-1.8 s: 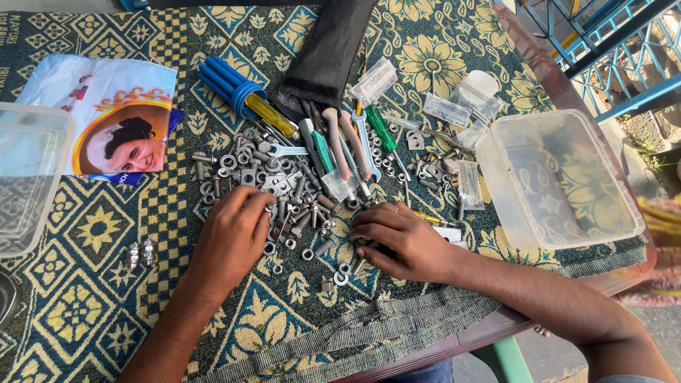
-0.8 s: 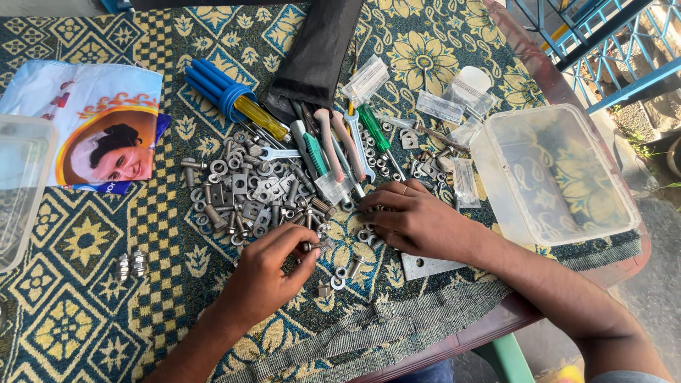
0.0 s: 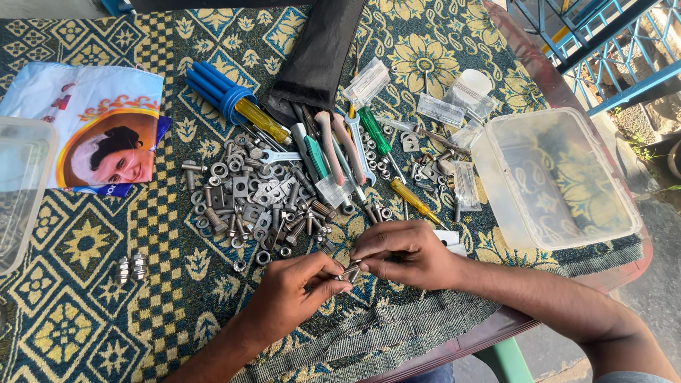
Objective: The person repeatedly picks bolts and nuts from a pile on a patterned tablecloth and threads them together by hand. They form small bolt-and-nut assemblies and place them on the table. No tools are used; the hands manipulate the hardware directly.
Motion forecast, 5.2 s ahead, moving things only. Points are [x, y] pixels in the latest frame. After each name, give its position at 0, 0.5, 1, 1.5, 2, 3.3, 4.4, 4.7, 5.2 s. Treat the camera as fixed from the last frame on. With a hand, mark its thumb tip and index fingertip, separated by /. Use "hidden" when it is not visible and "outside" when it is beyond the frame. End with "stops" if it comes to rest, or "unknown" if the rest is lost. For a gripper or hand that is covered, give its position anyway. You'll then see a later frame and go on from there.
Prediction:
steel hex bolt: [347, 273] [346, 273] [347, 274] [355, 280] [325, 250] [343, 266] [340, 264] [324, 247] [333, 258]
small steel nut: [356, 266] [354, 267] [355, 269] [368, 275] [361, 264] hidden hidden hidden hidden
small steel nut: hidden hidden hidden hidden hidden [357, 261] [359, 290] [349, 310] [353, 257]
left hand: [347, 287]/[337, 276] [345, 285]/[335, 278] [344, 286]/[338, 281] [351, 292]/[343, 284] [326, 261]/[317, 252] [341, 280]/[339, 268] [341, 276]/[332, 267] [327, 261]/[318, 251] [334, 271]/[324, 260]
right hand: [367, 269]/[358, 256] [367, 273]/[361, 262] [367, 275]/[361, 265] [366, 266]/[356, 258] [359, 277]/[340, 257] [364, 271]/[361, 258] [367, 258]/[362, 250] [360, 320]/[346, 302] [370, 267]/[358, 256]

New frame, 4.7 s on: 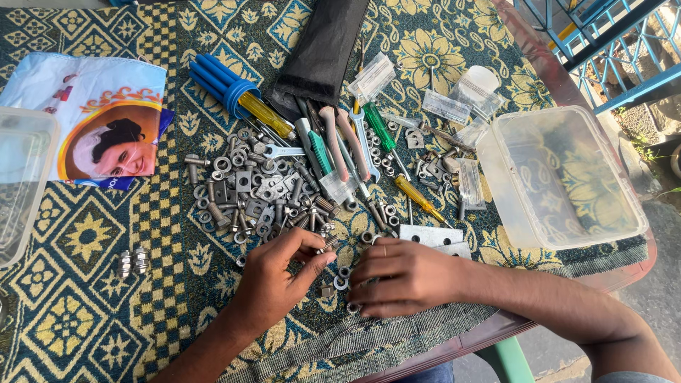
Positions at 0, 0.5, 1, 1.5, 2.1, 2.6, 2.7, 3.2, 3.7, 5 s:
steel hex bolt: [328, 245] [336, 256] [347, 265] [348, 268] [353, 272] [355, 264] [356, 271] [363, 272] [362, 269] [350, 268]
small steel nut: [352, 307] [356, 255] [361, 259] [359, 264] [364, 268] [364, 260] [364, 265] [368, 269] [366, 265] [359, 266]
left hand: [331, 259]/[321, 249] [338, 269]/[328, 257] [345, 277]/[337, 268] [348, 282]/[338, 272] [350, 282]/[347, 279] [357, 283]/[349, 277] [354, 283]/[350, 279] [350, 285]/[352, 278] [357, 295]/[354, 291] [340, 267]/[347, 266]
right hand: [363, 318]/[350, 300] [373, 265]/[361, 254] [369, 266]/[365, 253] [367, 273]/[359, 256] [373, 274]/[365, 259] [368, 267]/[369, 259] [371, 275]/[370, 259] [373, 261]/[374, 269] [367, 261]/[393, 269] [371, 276]/[367, 264]

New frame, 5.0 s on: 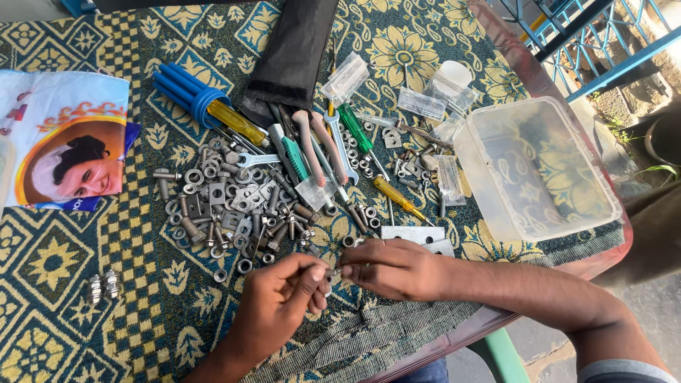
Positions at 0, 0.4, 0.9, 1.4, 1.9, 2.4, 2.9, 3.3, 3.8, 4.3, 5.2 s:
steel hex bolt: [332, 274] [313, 257] [317, 263] [329, 264] [338, 273] [338, 274] [344, 281] [340, 275] [333, 270] [338, 276] [337, 275]
steel hex nut: hidden hidden hidden [350, 257] [346, 266] [348, 271] [352, 276] [350, 269] [341, 268] [344, 272] [340, 274]
left hand: [322, 274]/[329, 272] [316, 263]/[317, 252] [317, 268]/[321, 256] [321, 274]/[324, 259] [329, 286]/[329, 274] [332, 286]/[332, 275] [337, 293]/[336, 286] [332, 287]/[329, 278] [325, 283]/[324, 271] [331, 287]/[334, 272] [327, 285]/[329, 268]
right hand: [353, 281]/[348, 270] [387, 182]/[388, 164] [371, 187]/[368, 171] [358, 266]/[352, 254] [358, 276]/[350, 260] [355, 281]/[348, 268] [352, 276]/[357, 274] [353, 270]/[355, 260] [366, 255]/[366, 242] [355, 278]/[359, 260] [360, 270]/[365, 249]

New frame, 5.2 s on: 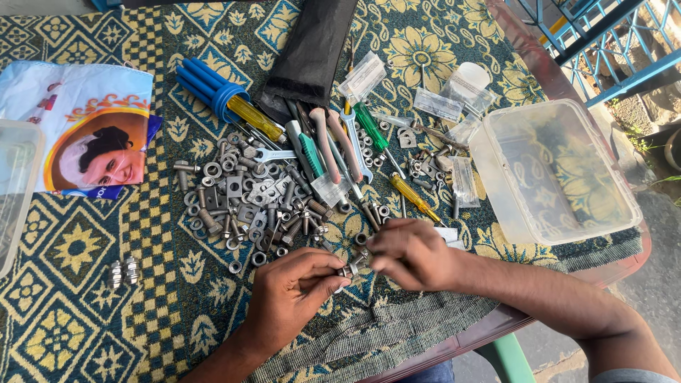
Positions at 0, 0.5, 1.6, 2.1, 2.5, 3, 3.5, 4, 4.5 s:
left hand: [339, 280]/[341, 263] [345, 284]/[347, 270] [344, 282]/[342, 270] [342, 279]/[345, 266] [344, 288]/[347, 275] [345, 288]/[347, 274] [348, 290]/[347, 282] [349, 288]/[349, 277] [344, 282]/[347, 265]
right hand: [371, 266]/[378, 245] [367, 284]/[371, 265] [370, 275]/[360, 270] [369, 276]/[363, 266] [363, 290]/[363, 262] [367, 293]/[380, 253] [365, 276]/[368, 258] [364, 282]/[361, 271] [375, 222]/[369, 215]

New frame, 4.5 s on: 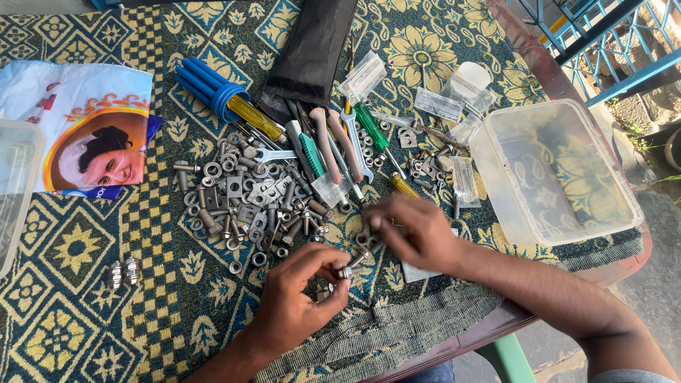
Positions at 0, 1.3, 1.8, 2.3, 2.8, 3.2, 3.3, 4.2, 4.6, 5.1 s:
steel hex bolt: [344, 273] [335, 264] [353, 264] stops
steel hex nut: hidden [354, 210] [365, 258] [364, 262] [361, 264] [364, 264] [365, 264] [361, 257] [358, 261] [356, 264]
small yellow screwdriver: [404, 187] [435, 198] [412, 190] stops
right hand: [376, 221]/[369, 215] [360, 222]/[355, 206] [368, 273]/[365, 255] [370, 277]/[362, 258] [367, 278]/[362, 260] [368, 282]/[370, 259] [370, 284]/[367, 258] [371, 265]/[377, 239] [364, 276]/[364, 253] [367, 275]/[373, 257]

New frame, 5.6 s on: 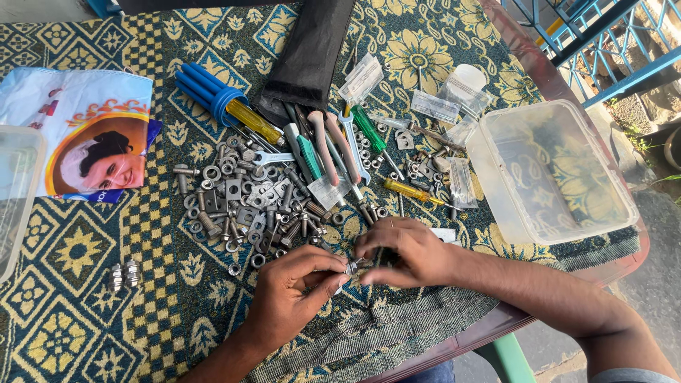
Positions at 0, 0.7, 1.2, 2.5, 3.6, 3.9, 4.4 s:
steel hex bolt: [353, 265] [356, 277] [364, 287] [327, 258] [323, 248] [332, 252] [343, 261]
steel hex nut: [350, 267] [353, 277] [363, 286] hidden [320, 249] [328, 253] [340, 262]
steel hex nut: [354, 265] [358, 276] [367, 286] hidden [325, 247] [334, 251] [346, 259]
left hand: [340, 280]/[345, 267] [348, 287]/[346, 278] [358, 297]/[359, 290] [328, 271]/[330, 255] [323, 257]/[324, 238] [329, 267]/[333, 246] [335, 273]/[342, 254]
right hand: [366, 284]/[368, 248] [359, 280]/[360, 259] [365, 259]/[371, 247] [360, 257]/[364, 249] [353, 247]/[348, 237] [362, 252]/[352, 241] [364, 264]/[356, 253]

